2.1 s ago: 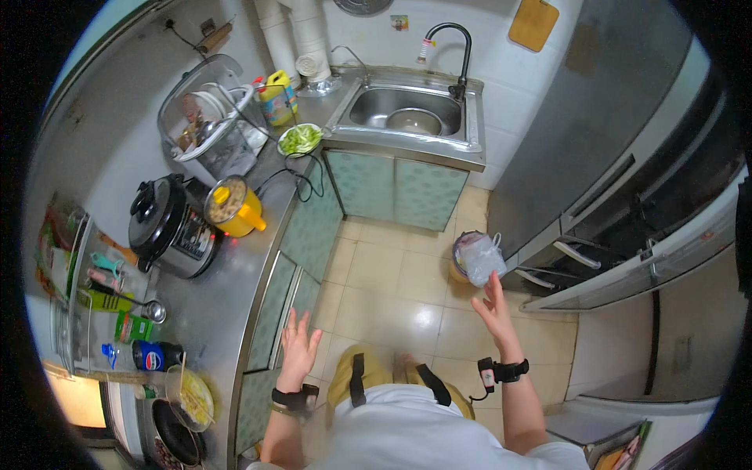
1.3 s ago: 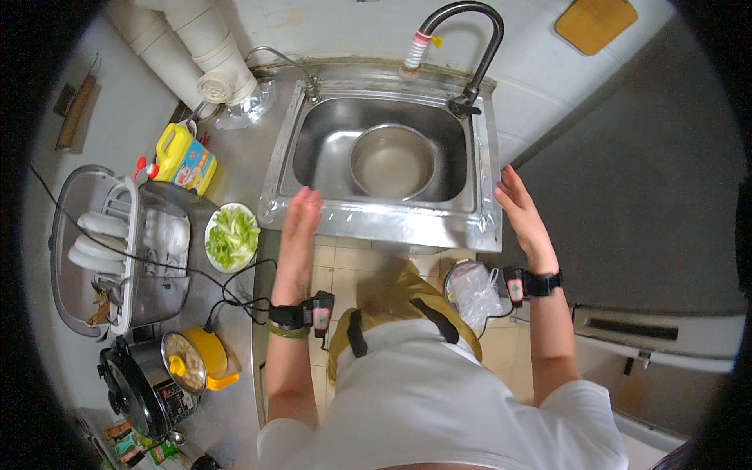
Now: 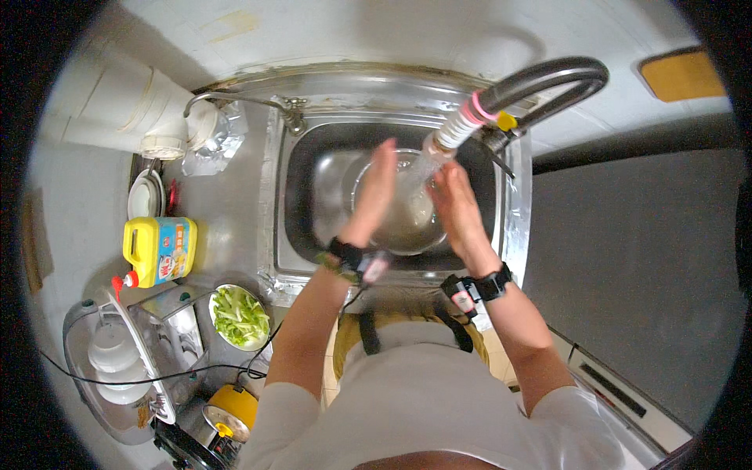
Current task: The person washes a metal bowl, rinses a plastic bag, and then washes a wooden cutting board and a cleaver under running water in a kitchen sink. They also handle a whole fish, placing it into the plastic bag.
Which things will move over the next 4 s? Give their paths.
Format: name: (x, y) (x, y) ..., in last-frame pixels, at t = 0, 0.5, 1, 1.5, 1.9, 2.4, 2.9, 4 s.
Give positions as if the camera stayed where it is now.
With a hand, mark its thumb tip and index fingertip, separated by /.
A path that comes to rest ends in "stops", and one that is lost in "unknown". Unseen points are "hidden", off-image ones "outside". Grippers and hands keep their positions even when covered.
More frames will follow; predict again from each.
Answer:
left hand: (386, 152)/(389, 143) (423, 178)/(425, 165) (427, 167)/(435, 177) (423, 166)/(416, 157) (425, 167)/(426, 167) (437, 178)/(431, 161) (348, 161)/(409, 155) (350, 165)/(404, 165)
right hand: (453, 173)/(447, 159) (424, 163)/(407, 161) (398, 177)/(401, 171) (413, 160)/(408, 165) (403, 180)/(400, 172) (424, 166)/(409, 164) (418, 171)/(404, 170) (423, 177)/(416, 183)

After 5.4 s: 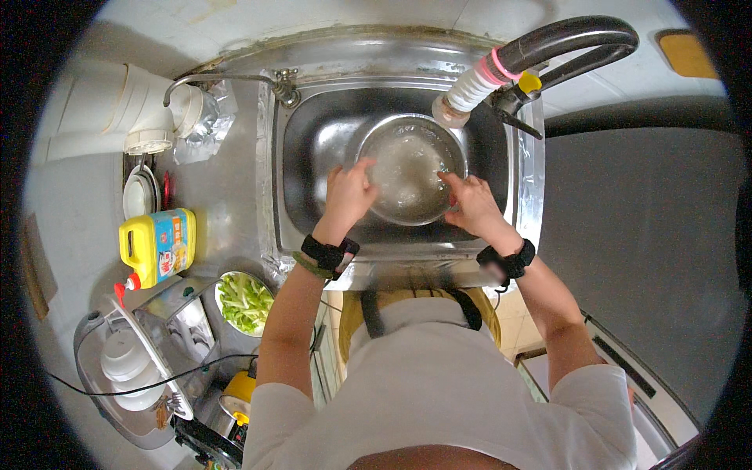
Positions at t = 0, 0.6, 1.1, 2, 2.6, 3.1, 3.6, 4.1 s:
stainless steel bowl: (411, 169) (411, 170) (392, 173) (325, 156) (388, 162) (423, 161) (395, 172) (411, 167)
left hand: (378, 194)/(371, 157) (363, 178)/(352, 166) (353, 163)/(346, 169) (322, 195)/(311, 200) (319, 180)/(325, 182) (353, 179)/(351, 179) (331, 188)/(333, 192) (342, 189)/(340, 190)
right hand: (450, 222)/(442, 171) (452, 177)/(464, 166) (421, 195)/(415, 184) (367, 187)/(366, 156) (527, 140)/(530, 126) (516, 157)/(516, 132) (515, 145)/(515, 132) (521, 146)/(518, 133)

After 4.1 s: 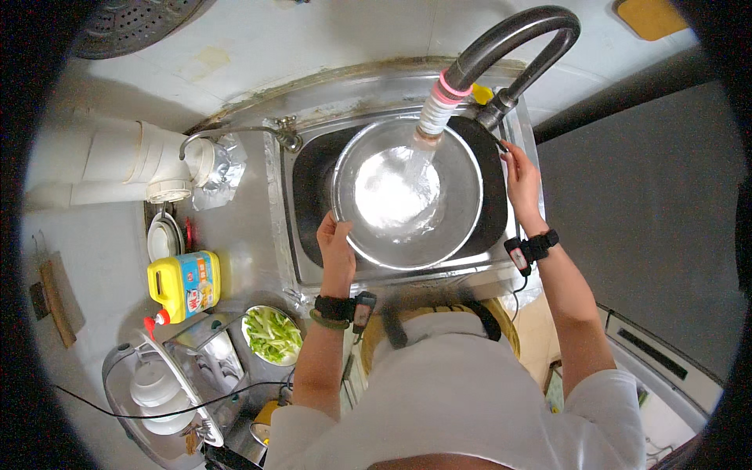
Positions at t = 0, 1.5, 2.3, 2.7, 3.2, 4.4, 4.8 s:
stainless steel bowl: (407, 193) (309, 211) (249, 253) stops
translucent plastic bag with plastic container: hidden hidden hidden hidden (530, 307) (516, 274) (544, 312)
left hand: (348, 221)/(346, 222) (280, 287)/(281, 294) (264, 313)/(267, 309) (328, 320)/(319, 311) (413, 379)/(401, 364) (431, 376)/(419, 361) (449, 368)/(444, 351)
right hand: (510, 155)/(504, 143) (371, 221)/(369, 211) (356, 256)/(352, 214) (478, 285)/(476, 261) (541, 368)/(548, 357) (522, 275)/(520, 272) (538, 326)/(541, 324)

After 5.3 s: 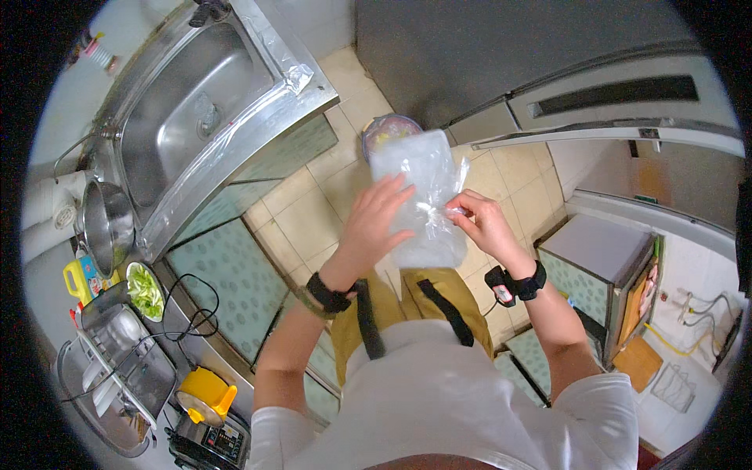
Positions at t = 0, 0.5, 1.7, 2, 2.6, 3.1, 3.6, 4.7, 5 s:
translucent plastic bag with plastic container: (421, 200) (386, 230) (378, 204) (381, 174) (416, 208) (452, 259) (383, 322) (323, 325) (319, 362)
left hand: (409, 231)/(411, 192) (363, 212)/(382, 181) (308, 185)/(297, 169) (326, 176)/(317, 168) (343, 196)/(347, 175) (344, 225)/(347, 217) (330, 286)/(333, 268) (284, 324)/(276, 305) (289, 414)/(275, 406)
right hand: (452, 216)/(453, 211) (476, 190)/(473, 187) (453, 153)/(454, 147) (450, 160)/(460, 159) (500, 186)/(490, 179) (534, 276)/(530, 261) (501, 276)/(495, 276) (374, 285)/(380, 291) (328, 345)/(339, 340)

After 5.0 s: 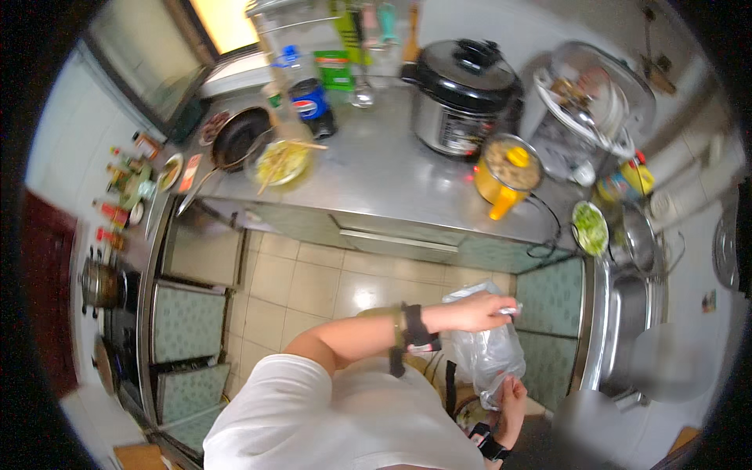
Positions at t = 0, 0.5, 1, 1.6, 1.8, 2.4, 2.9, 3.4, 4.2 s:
translucent plastic bag with plastic container: (486, 350) (275, 298) (161, 335) (148, 403) (141, 381) (124, 338) (127, 366) (138, 416) outside
left hand: (502, 320)/(513, 312) (231, 276)/(230, 252) (144, 349)/(133, 343) (154, 443)/(148, 448) (141, 419)/(132, 417) (109, 358)/(99, 353) (124, 394)/(118, 398) (154, 458)/outside outside
right hand: (506, 378)/(499, 384) (337, 300)/(345, 314) (189, 300)/(192, 287) (145, 374)/(153, 372) (140, 351)/(148, 348) (151, 322)/(152, 306) (125, 317)/(131, 319) (125, 371)/(127, 376) (142, 460)/(144, 462)

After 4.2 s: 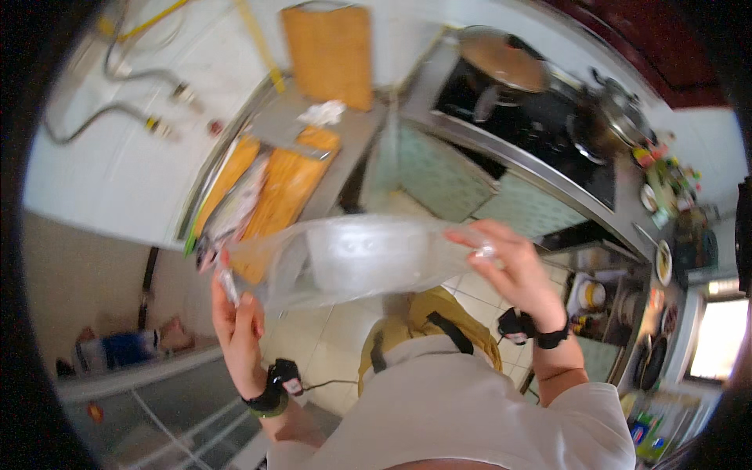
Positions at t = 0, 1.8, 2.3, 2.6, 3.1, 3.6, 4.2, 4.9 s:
translucent plastic bag with plastic container: (358, 256) (184, 288) (174, 283) (161, 283) (112, 288) (158, 242) (173, 250) (168, 288)
whole raw fish: (235, 209) (256, 223) (241, 222) (233, 220) (208, 146) (130, 103) (165, 192) hidden
left hand: (246, 292)/(221, 254) (151, 349)/(152, 315) (146, 330)/(150, 303) (136, 317)/(148, 292) (85, 238)/(98, 200) (111, 166)/(121, 148) (126, 158)/(139, 144) (130, 198)/(137, 169)
right hand: (471, 256)/(456, 237) (284, 187)/(259, 171) (260, 204)/(258, 180) (256, 201)/(248, 177) (205, 113)/(182, 92) unknown

